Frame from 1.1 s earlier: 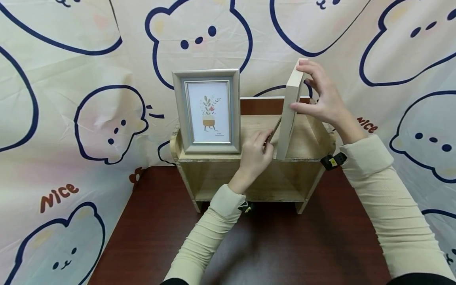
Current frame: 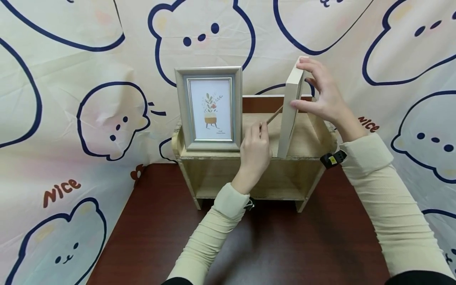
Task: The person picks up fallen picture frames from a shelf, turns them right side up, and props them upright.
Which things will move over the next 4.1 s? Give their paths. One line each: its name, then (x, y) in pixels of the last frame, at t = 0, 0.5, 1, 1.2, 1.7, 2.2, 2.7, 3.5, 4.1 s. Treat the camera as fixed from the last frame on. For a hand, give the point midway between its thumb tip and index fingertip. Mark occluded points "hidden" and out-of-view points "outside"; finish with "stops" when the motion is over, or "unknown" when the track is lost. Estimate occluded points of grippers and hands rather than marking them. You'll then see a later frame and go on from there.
cream wooden picture frame: (291, 108) (282, 111) (281, 110) (281, 110) (283, 110) (285, 108) (285, 107) (287, 105) (291, 107)
left hand: (259, 127) (266, 139) (265, 136) (267, 136) (267, 135) (266, 134) (268, 137) (262, 135) (254, 134)
right hand: (289, 83) (271, 82) (266, 82) (267, 82) (269, 82) (277, 79) (292, 69) (302, 75) (311, 78)

